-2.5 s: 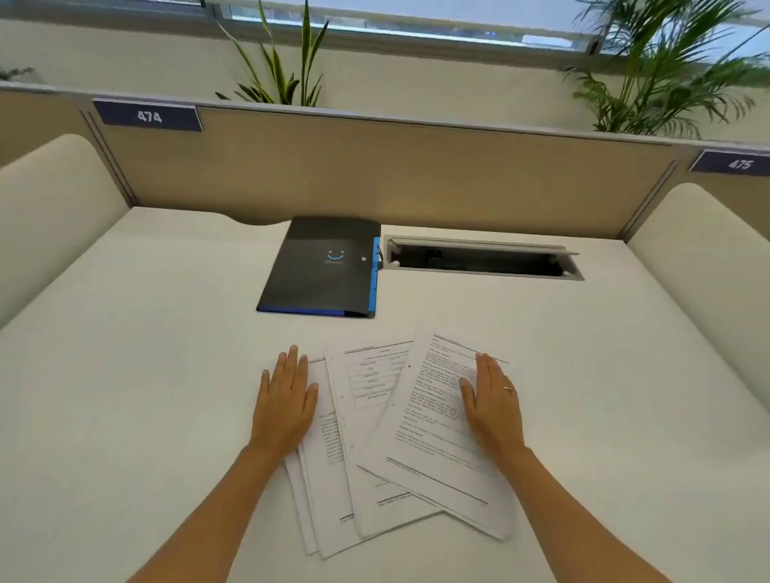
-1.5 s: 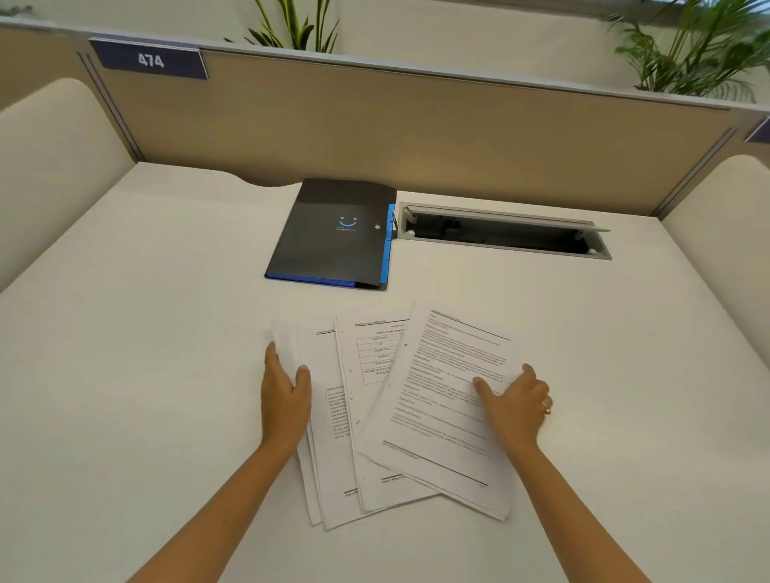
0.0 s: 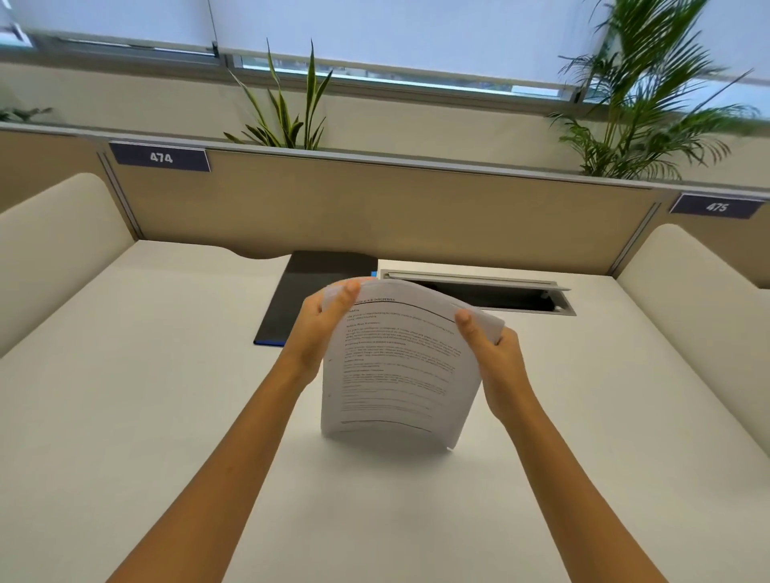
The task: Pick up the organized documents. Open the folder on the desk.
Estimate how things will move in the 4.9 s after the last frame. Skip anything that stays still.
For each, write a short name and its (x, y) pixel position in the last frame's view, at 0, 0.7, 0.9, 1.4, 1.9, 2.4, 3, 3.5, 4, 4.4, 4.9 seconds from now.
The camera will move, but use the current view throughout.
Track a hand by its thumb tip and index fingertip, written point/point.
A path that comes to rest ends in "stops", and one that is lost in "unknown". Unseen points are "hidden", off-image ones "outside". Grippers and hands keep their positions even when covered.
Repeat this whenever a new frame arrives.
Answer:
stack of white printed documents: (397, 363) (394, 356) (398, 356) (394, 359) (394, 418) (399, 397) (442, 359) (449, 378) (465, 413) (468, 425) (469, 430)
black expanding folder with blue dividers: (310, 296) (310, 296) (310, 296) (310, 296) (310, 296) (310, 296) (321, 300) (318, 341) (317, 383) (318, 381) (321, 362)
left hand: (359, 278)/(375, 288) (362, 307)/(363, 302) (378, 363)/(369, 345) (369, 368)/(359, 349) (355, 349)/(359, 343) (350, 300)/(356, 302) (352, 322)/(332, 305) (340, 369)/(322, 358) (324, 417)/(322, 383) (352, 418)/(340, 373) (303, 343)/(322, 336)
right hand: (460, 310)/(441, 318) (438, 329)/(434, 321) (415, 364)/(422, 346) (409, 377)/(418, 356) (413, 417)/(412, 405) (418, 392)/(419, 384) (453, 359)/(458, 355) (463, 381)/(467, 378) (481, 420)/(486, 415) (484, 432)/(490, 427) (485, 439)/(491, 434)

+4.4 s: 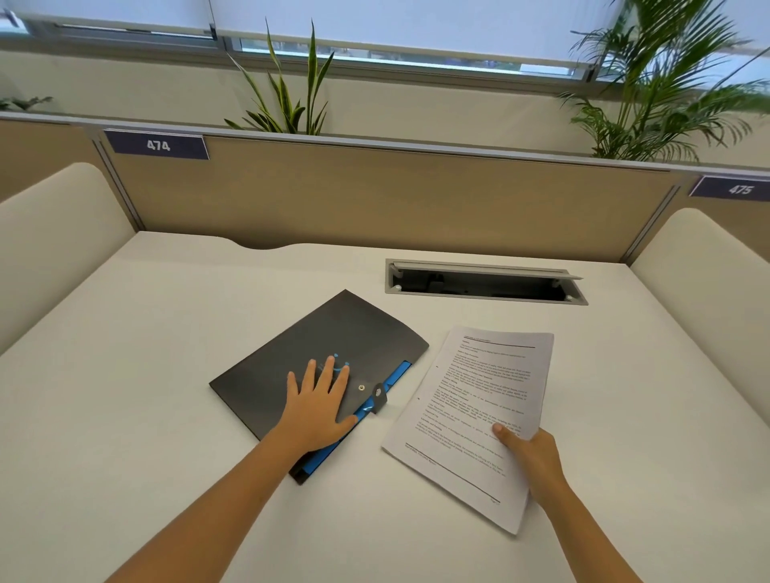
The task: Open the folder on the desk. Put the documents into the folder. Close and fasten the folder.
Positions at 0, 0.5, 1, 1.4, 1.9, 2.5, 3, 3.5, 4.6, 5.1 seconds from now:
stack of white printed documents: (476, 418) (478, 424) (477, 424) (478, 423) (516, 315) (416, 344) (373, 345) (359, 366) (374, 377) hidden
black expanding folder with blue dividers: (322, 375) (325, 356) (320, 331) (324, 336) (331, 335) (330, 345) (353, 365) (370, 380) (365, 378) (368, 367)
left hand: (357, 413)/(345, 366) (306, 336)/(326, 329) (335, 322)/(306, 301) (302, 306)/(298, 311) (313, 292)/(335, 276) (326, 298)/(341, 292) (343, 313)/(356, 306) (364, 328)/(373, 323) (377, 341)/(382, 329) (390, 369)/(383, 345)
right hand: (494, 426)/(499, 421) (494, 434)/(500, 428) (495, 434)/(500, 430) (506, 422)/(510, 413) (562, 319)/(554, 316) (478, 328)/(460, 317) (385, 349)/(385, 332) (387, 312)/(366, 342) (406, 355)/(413, 329) (427, 346)/(432, 329)

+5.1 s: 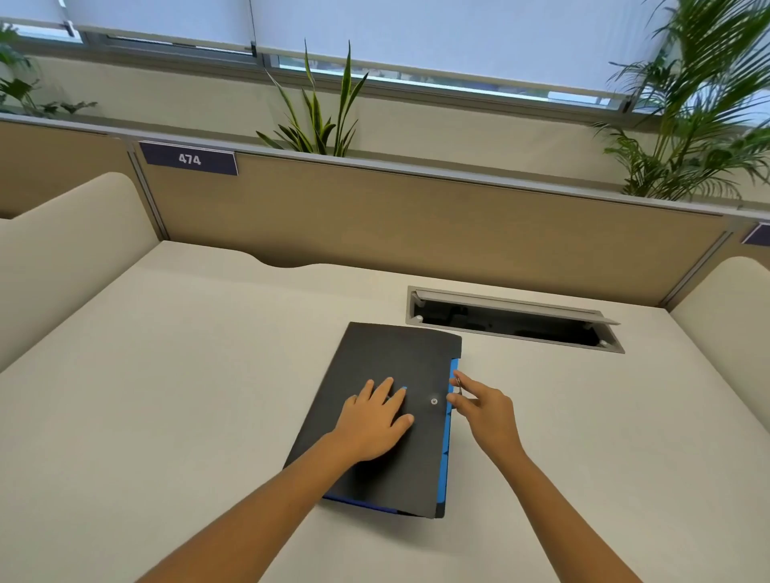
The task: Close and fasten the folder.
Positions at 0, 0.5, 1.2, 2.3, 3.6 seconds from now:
black expanding folder with blue dividers: (385, 411) (388, 409) (388, 407) (374, 404) (344, 313)
left hand: (409, 415)/(402, 385) (388, 419)/(392, 401) (388, 412)/(392, 398) (311, 397)/(309, 370) (299, 298)/(294, 294)
right hand: (451, 393)/(457, 373) (445, 408)/(445, 385) (437, 457)/(435, 417) (435, 428)/(450, 407) (391, 325)/(405, 315)

